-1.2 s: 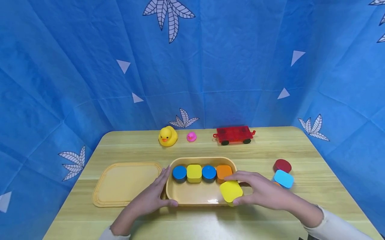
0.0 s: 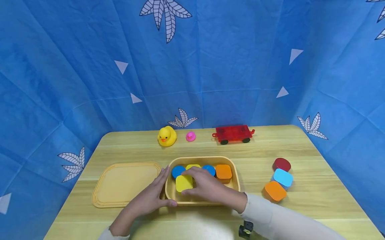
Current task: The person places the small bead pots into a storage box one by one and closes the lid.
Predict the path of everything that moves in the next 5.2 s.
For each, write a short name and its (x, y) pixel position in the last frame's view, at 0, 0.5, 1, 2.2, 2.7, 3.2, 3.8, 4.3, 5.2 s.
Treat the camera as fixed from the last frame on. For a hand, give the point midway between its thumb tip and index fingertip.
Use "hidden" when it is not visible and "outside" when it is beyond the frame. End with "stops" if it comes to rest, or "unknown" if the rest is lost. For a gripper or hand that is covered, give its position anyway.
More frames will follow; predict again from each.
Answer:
right hand: (183, 182) (179, 182) (179, 186) (196, 178) (209, 176) (226, 176) (251, 183) (266, 191) (272, 191)

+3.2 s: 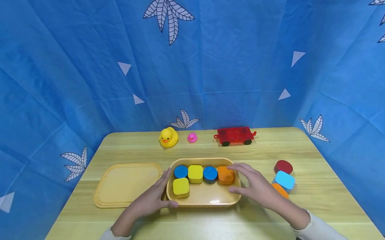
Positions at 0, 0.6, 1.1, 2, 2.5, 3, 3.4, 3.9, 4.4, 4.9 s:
orange square bead pot: (279, 191) (279, 191) (279, 191) (275, 193) (273, 192) (263, 185) (248, 179) (226, 179) (205, 183) (195, 187)
right hand: (228, 177) (252, 185) (268, 193) (274, 194) (270, 191) (261, 185) (247, 178) (225, 179) (206, 182) (195, 185)

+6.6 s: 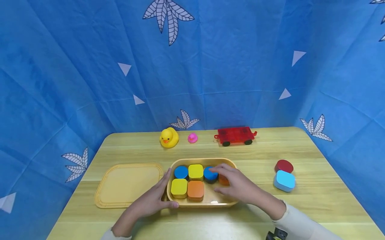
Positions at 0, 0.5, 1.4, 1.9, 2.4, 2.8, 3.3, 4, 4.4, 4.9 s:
light blue square bead pot: (285, 181) (285, 181) (285, 180) (285, 181) (286, 182) (283, 181) (274, 178) (246, 174) (227, 177) (213, 184)
right hand: (212, 179) (238, 172) (277, 176) (283, 180) (284, 181) (280, 179) (270, 175) (242, 171) (223, 177) (210, 182)

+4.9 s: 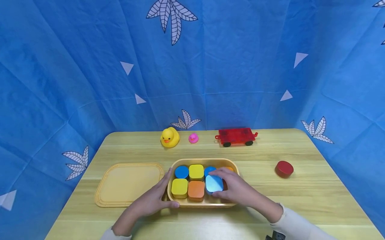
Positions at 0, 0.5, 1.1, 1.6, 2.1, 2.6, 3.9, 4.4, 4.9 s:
right hand: (211, 182) (209, 186) (209, 186) (209, 185) (216, 178) (235, 167) (273, 162) (279, 166) (279, 166)

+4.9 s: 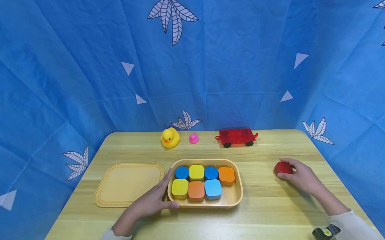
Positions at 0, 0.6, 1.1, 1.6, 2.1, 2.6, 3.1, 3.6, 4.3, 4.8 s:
red round bead pot: (283, 169) (270, 169) (257, 172) (241, 178) (232, 185) (231, 187) (229, 191) stops
right hand: (279, 166) (266, 167) (252, 170) (237, 175) (228, 184) (226, 188) (226, 188) (228, 181) (174, 186) (145, 191)

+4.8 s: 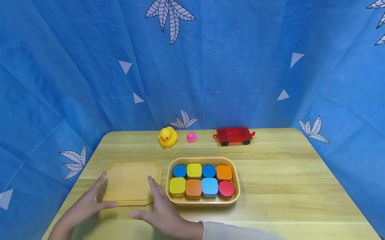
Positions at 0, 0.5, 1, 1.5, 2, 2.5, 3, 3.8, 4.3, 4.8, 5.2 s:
pale yellow storage box lid: (128, 183) (128, 183) (127, 184) (124, 184) (120, 174) (153, 159) (186, 158) (198, 163) (200, 173) (202, 178) (202, 180)
left hand: (114, 184) (102, 186) (102, 188) (94, 184) (82, 177) (117, 166) (152, 162) (166, 150) (171, 159) (174, 164) (175, 167)
right hand: (143, 190) (146, 183) (151, 182) unknown

